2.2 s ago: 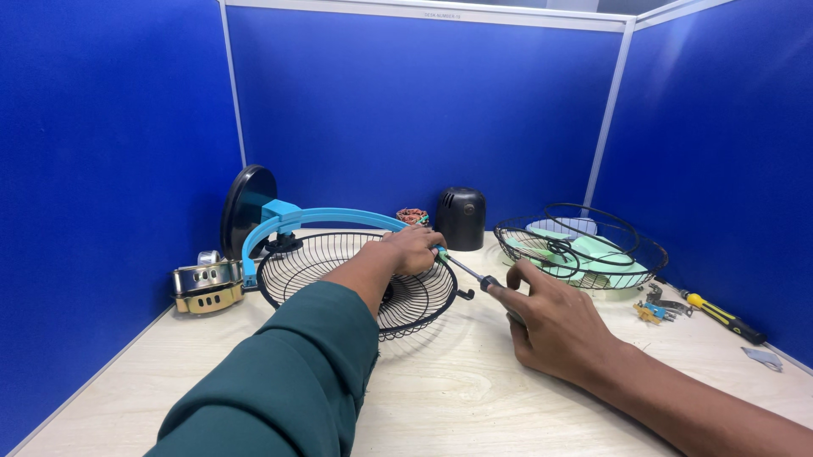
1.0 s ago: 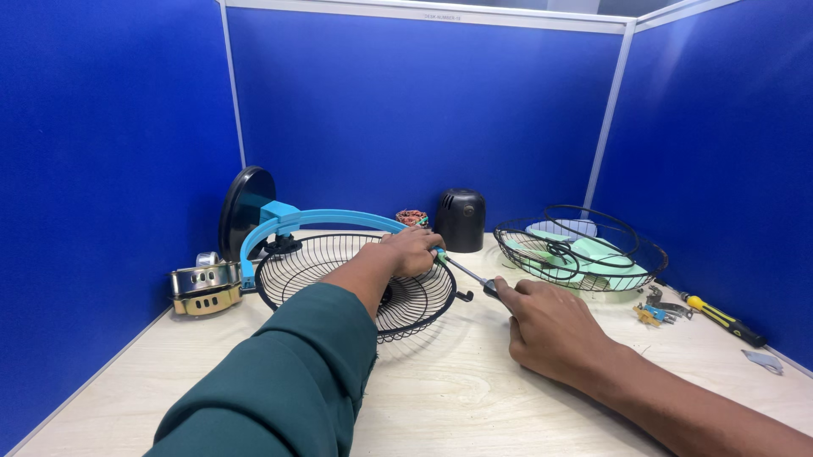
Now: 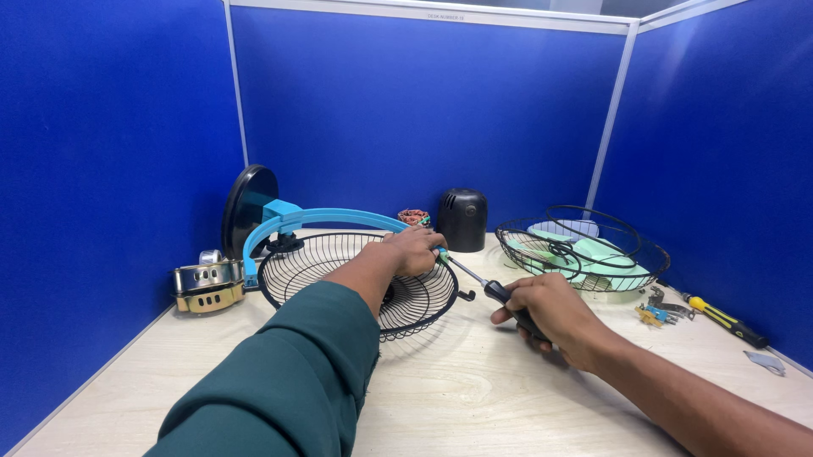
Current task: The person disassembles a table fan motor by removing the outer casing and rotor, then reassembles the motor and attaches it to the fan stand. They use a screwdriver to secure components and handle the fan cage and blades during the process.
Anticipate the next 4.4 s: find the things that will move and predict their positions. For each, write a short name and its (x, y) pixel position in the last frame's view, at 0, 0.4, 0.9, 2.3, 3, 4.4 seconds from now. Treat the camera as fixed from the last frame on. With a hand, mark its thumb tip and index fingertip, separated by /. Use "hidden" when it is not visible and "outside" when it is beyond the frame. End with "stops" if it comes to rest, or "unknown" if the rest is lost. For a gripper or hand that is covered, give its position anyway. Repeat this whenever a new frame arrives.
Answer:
left hand: (436, 252)/(444, 249) (436, 252)/(444, 250) (436, 252)/(444, 250) (437, 251)/(425, 246) (438, 251)/(428, 253) (440, 247)/(430, 259)
right hand: (517, 309)/(501, 304) (518, 315)/(523, 305) (520, 311)/(530, 317) (520, 319)/(532, 300) (517, 315)/(518, 287) (527, 322)/(522, 294)

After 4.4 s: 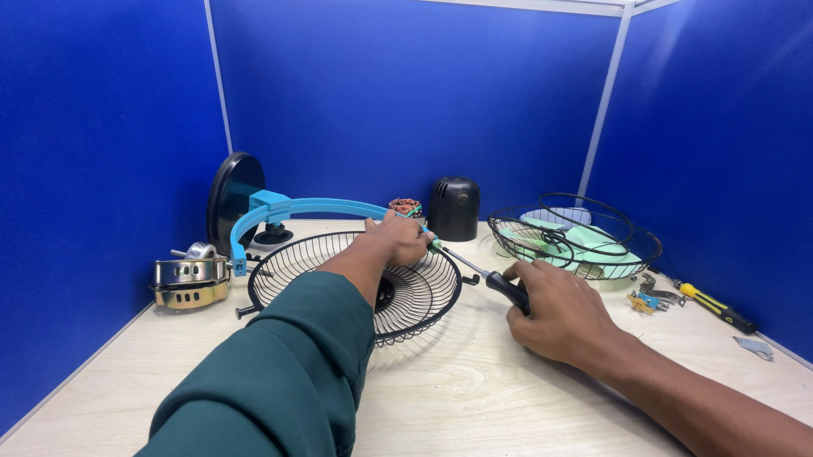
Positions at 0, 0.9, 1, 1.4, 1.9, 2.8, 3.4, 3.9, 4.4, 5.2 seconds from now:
black-handled screwdriver: (499, 283) (494, 286) (494, 286) (496, 286) (495, 283) (501, 284) (506, 295) (512, 310) (515, 310) (513, 298)
blue fan stand with round black base: (269, 206) (273, 204) (273, 204) (273, 204) (273, 203) (277, 203) (285, 203) (291, 205) stops
small green screw knob: (436, 242) (441, 244) (440, 244) (442, 244) (443, 227) (448, 230) (452, 234) (454, 239) stops
left hand: (432, 236)/(422, 249) (437, 242)/(425, 245) (437, 242)/(425, 245) (438, 242)/(424, 245) (436, 223)/(426, 239) (444, 216)/(429, 244) (450, 221)/(429, 248) (450, 227)/(435, 251) stops
right hand: (520, 313)/(515, 283) (510, 310)/(509, 287) (511, 312)/(510, 290) (513, 312)/(511, 290) (509, 296)/(505, 295) (492, 307)/(498, 293) (487, 301)/(500, 297) (495, 306)/(504, 283) (501, 309)/(503, 284) (536, 313)/(548, 322)

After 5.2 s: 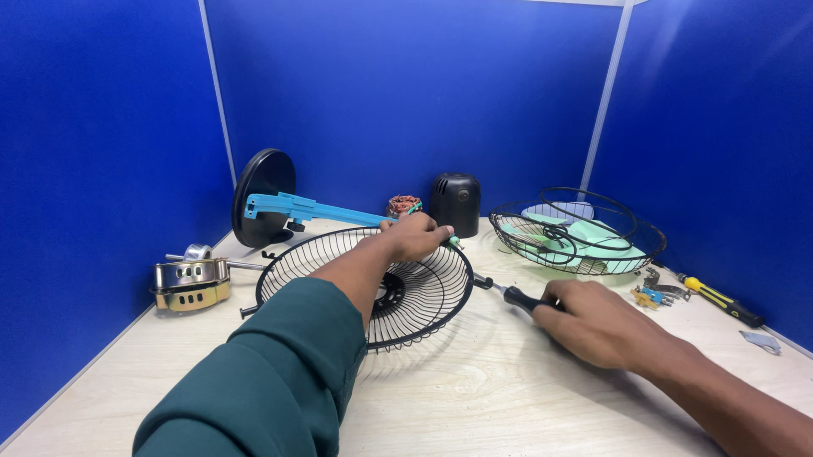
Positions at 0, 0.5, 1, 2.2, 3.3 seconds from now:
black-handled screwdriver: (517, 297) (514, 284) (513, 285) (516, 275) (538, 284)
small green screw knob: (455, 241) (451, 231) (452, 230) (449, 227) (477, 275)
left hand: (451, 230)/(436, 247) (448, 222)/(433, 239) (449, 220)/(434, 239) (445, 217)/(430, 240) (454, 252)/(444, 267)
right hand: (540, 313)/(553, 322) (539, 307)/(544, 316) (531, 310)/(541, 317) (534, 313)/(534, 286) (553, 309)/(556, 287)

